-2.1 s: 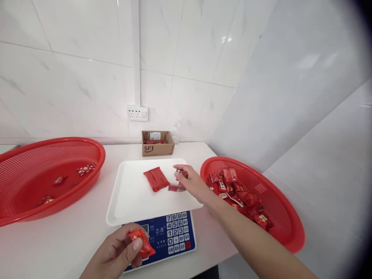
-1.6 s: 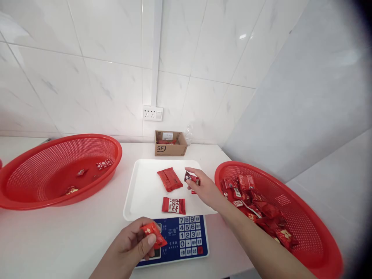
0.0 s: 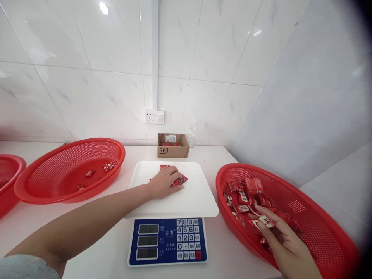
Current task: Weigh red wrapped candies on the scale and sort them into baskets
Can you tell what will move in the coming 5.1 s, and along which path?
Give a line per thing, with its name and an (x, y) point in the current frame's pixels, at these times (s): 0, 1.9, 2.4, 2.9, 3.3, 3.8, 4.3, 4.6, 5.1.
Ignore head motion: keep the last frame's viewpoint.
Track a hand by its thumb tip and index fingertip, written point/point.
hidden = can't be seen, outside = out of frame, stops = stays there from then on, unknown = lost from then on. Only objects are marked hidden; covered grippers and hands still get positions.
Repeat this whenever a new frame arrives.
large flat red packet: (169, 170) (169, 174) (169, 174) (169, 174) (169, 174) (168, 171) (167, 172) (171, 182) (166, 172)
red and white lettered candy: (171, 206) (171, 206) (171, 206) (171, 206) (175, 187) (179, 198) stops
red and black candy: (180, 181) (187, 180) (187, 180) (187, 180) (187, 180) (188, 179) (184, 181) stops
red and gold candy: (263, 222) (259, 225) (258, 226) (255, 223) (248, 220) (250, 221) stops
right hand: (257, 221)/(255, 206) (253, 220)/(248, 208) (252, 221)/(248, 208) (248, 220)/(244, 208) (242, 216)/(238, 206) (245, 216)/(240, 206) stops

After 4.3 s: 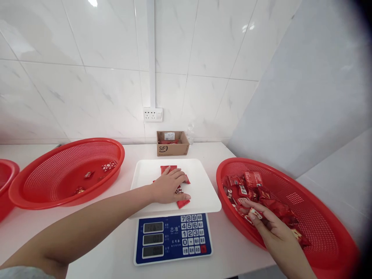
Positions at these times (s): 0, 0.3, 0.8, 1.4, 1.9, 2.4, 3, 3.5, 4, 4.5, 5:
large flat red packet: (169, 170) (173, 179) (168, 170) (175, 173) (175, 173) (175, 170) (175, 173) (184, 182) (187, 179) (186, 182) (182, 189)
small orange-red candy: hidden hidden hidden hidden hidden hidden hidden hidden (163, 174) (169, 170) (170, 170)
red and white lettered candy: (181, 196) (181, 198) (181, 197) (175, 190) (173, 188) (178, 188) hidden hidden hidden hidden hidden
red and black candy: (187, 178) (184, 179) (186, 180) (187, 179) (187, 179) (189, 180) (185, 190) (177, 201) (178, 196) (172, 195) (166, 195)
left hand: (191, 199)/(191, 183) (184, 193)/(183, 169) (187, 196)/(188, 177) (180, 194)/(178, 168) (180, 192)/(176, 168) (184, 192)/(189, 179) (185, 185)/(178, 168) (183, 199)/(186, 172) (189, 196)/(185, 175) (185, 213)/(190, 187) (177, 203)/(180, 181)

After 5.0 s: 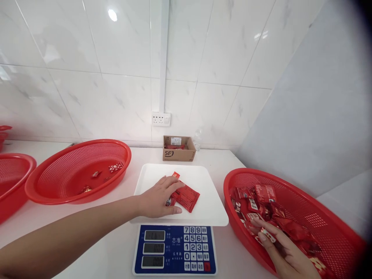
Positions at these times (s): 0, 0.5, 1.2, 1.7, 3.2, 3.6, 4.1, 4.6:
large flat red packet: (187, 197) (185, 192) (185, 194) (183, 195) (182, 190) (183, 186) (184, 187) (180, 188)
small orange-red candy: (176, 176) (177, 175) (178, 174) (179, 174) (184, 176) (185, 178) (192, 188) (192, 185)
left hand: (181, 212)/(185, 188) (183, 196)/(183, 183) (183, 206)/(186, 185) (181, 194)/(182, 174) (189, 192)/(183, 176) (189, 188)/(188, 178) (190, 191)/(196, 185) (182, 194)/(179, 173)

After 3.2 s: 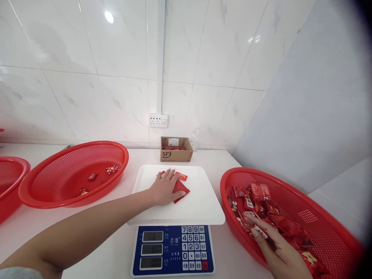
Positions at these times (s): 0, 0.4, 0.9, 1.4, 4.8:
small orange-red candy: (181, 177) (183, 178) (189, 188) stops
red and white lettered candy: hidden hidden (165, 171) hidden (172, 175)
left hand: (186, 192)/(180, 176) (186, 188)/(186, 178) (187, 190)/(194, 185) (179, 194)/(177, 173) (142, 182)/(145, 177)

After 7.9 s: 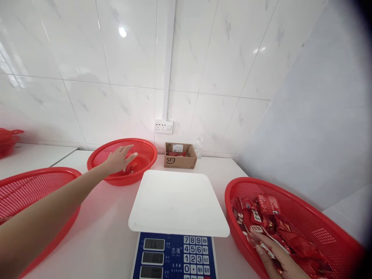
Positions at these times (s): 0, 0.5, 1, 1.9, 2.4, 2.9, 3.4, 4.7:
red and gold candy: hidden hidden hidden (225, 224) (187, 197) (167, 223) (166, 232) (157, 211)
red plastic basket: (26, 209) (20, 198) (14, 186) stops

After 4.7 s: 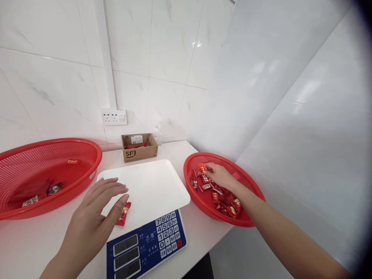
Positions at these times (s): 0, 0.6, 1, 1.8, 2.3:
small orange-red candy: (203, 168) (142, 192) stops
red packet with black and white picture: hidden hidden hidden (161, 191) (104, 193)
red packet with black and white picture: hidden hidden hidden (168, 170) (161, 179)
left hand: (127, 201)/(127, 194) (112, 197)/(113, 188) (125, 203)/(125, 194) (133, 206)/(136, 185) (101, 188)/(106, 173)
right hand: (205, 171)/(207, 174) (212, 190)/(209, 174) (217, 183)/(216, 176) (168, 182)/(172, 173) (166, 177)/(165, 172)

